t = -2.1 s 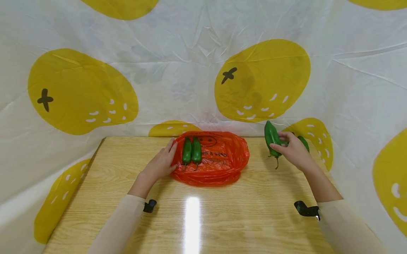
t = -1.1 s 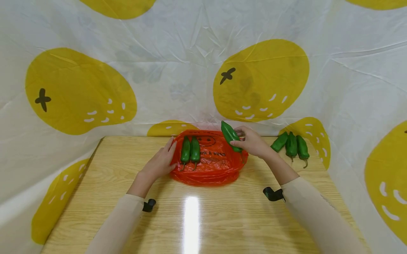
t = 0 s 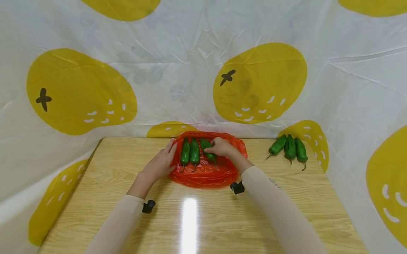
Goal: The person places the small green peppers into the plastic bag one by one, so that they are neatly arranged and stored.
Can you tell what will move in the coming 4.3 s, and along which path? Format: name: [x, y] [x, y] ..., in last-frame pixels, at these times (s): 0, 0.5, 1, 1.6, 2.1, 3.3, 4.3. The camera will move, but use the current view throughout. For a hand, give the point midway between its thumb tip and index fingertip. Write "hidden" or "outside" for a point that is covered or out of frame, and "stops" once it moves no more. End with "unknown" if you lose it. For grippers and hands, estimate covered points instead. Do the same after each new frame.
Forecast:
right hand: [212, 152] [210, 152] [209, 152] [207, 152] [208, 153] [214, 145] [249, 140]

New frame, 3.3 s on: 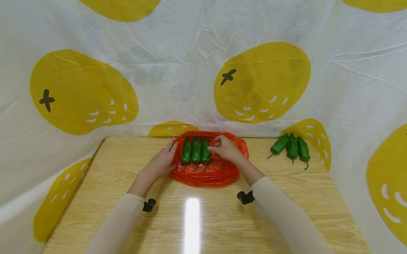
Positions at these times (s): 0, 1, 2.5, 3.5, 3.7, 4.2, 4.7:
green pepper: [280, 144] [280, 144] [280, 144] [276, 144] [275, 144] [273, 147] [270, 147]
right hand: [216, 144] [251, 139] [289, 139] [283, 141] [283, 142] [280, 144] [276, 147]

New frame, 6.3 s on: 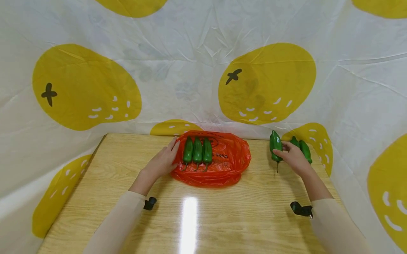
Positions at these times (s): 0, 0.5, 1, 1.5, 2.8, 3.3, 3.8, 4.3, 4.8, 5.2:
green pepper: [275, 145] [271, 141] [261, 135] [247, 137] [220, 146] [217, 148] stops
right hand: [280, 146] [277, 141] [266, 135] [251, 138] [223, 150] [221, 151] stops

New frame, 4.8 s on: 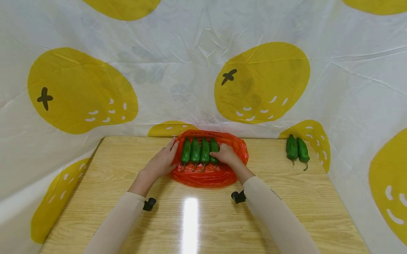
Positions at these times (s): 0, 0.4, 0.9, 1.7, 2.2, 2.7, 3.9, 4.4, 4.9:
green pepper: [292, 147] [292, 147] [292, 147] [292, 147] [292, 147] [292, 147] [288, 151] [286, 152] [281, 152]
right hand: [218, 153] [218, 153] [221, 147] [237, 143] [266, 139] [290, 138] [294, 147] [293, 148] [287, 150]

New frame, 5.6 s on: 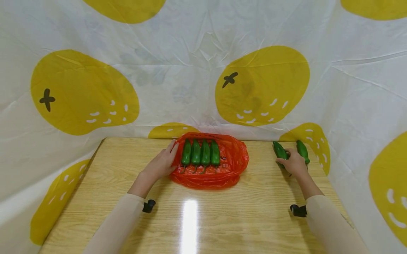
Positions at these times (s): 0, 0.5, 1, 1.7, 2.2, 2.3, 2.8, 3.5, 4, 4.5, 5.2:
green pepper: [281, 154] [281, 154] [279, 153] [267, 145] [248, 141] [244, 139] [224, 144] [207, 147] [201, 147] [196, 147] [194, 147]
right hand: [287, 154] [286, 155] [284, 152] [270, 146] [253, 140] [248, 140] [228, 144] [211, 149] [204, 147] [201, 151] [196, 151]

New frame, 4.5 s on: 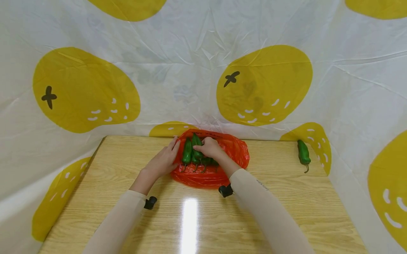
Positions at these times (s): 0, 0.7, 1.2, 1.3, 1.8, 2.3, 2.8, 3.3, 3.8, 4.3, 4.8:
right hand: [201, 150] [197, 150] [196, 151] [196, 150] [197, 147] [198, 146] [199, 146] [203, 145] [212, 144] [239, 142] [266, 141]

